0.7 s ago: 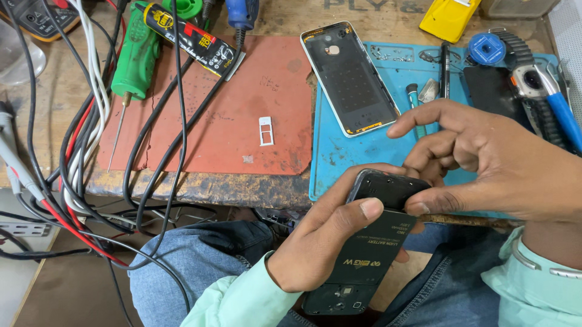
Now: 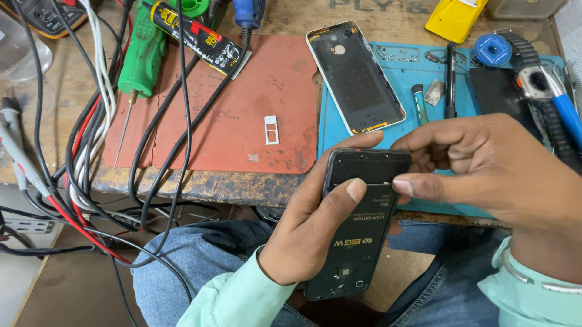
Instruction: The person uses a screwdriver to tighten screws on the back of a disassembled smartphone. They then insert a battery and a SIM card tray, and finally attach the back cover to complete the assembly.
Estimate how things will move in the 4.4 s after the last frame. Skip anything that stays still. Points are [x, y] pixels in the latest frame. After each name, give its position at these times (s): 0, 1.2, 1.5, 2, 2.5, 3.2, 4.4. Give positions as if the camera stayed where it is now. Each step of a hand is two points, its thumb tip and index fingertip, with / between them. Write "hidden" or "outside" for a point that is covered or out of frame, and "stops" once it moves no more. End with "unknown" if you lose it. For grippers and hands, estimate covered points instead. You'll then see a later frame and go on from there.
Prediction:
black smartphone body: [356, 225] [288, 145] [298, 148] [298, 145] [274, 155] [360, 185] [430, 95]
pale green phone back cover: [356, 78] [356, 78] [360, 71] [351, 55] [272, 128] [363, 185] [452, 89]
left hand: [356, 180]/[375, 137] [295, 168]/[301, 115] [308, 176]/[316, 123] [310, 163]/[306, 119] [269, 143]/[282, 110] [359, 193]/[354, 142] [364, 118]/[385, 104]
right hand: [405, 188]/[391, 165] [347, 139]/[411, 67] [349, 139]/[418, 63] [397, 96]/[404, 75] [333, 235]/[335, 187] [387, 131]/[372, 110] [512, 89]/[458, 86]

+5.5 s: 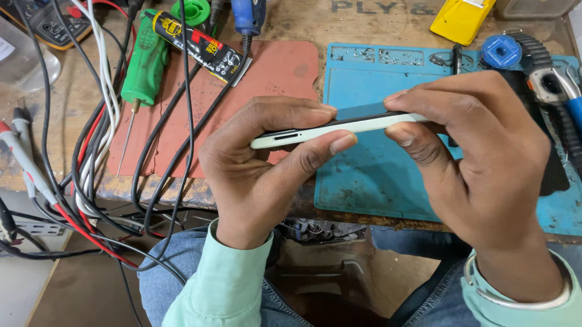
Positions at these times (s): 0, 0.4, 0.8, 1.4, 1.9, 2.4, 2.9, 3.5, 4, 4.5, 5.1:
black smartphone body: [350, 123] [359, 118] [403, 123] [402, 127] [402, 114] [372, 114] [412, 99] [366, 101] [366, 109] [415, 99] [450, 149]
pale green phone back cover: [350, 129] [359, 126] [403, 128] [401, 153] [402, 155] [375, 143] [407, 129] [363, 124] [363, 135] [417, 108] [453, 156]
left hand: [339, 144]/[319, 126] [314, 147]/[291, 129] [320, 144]/[306, 119] [375, 169]/[360, 135] [381, 168]/[369, 130] [326, 141]/[318, 118] [377, 149]/[357, 121] [355, 139]/[314, 114] [359, 148]/[308, 129] [335, 134]/[318, 119] [388, 179]/[430, 149]
right hand: [388, 129]/[403, 99] [466, 129]/[462, 98] [505, 128]/[455, 73] [455, 175]/[441, 119] [430, 184]/[428, 122] [416, 138]/[424, 81] [387, 135]/[402, 101] [407, 121]/[429, 92] [412, 130]/[438, 102] [509, 94]/[523, 59] [526, 110]/[519, 80]

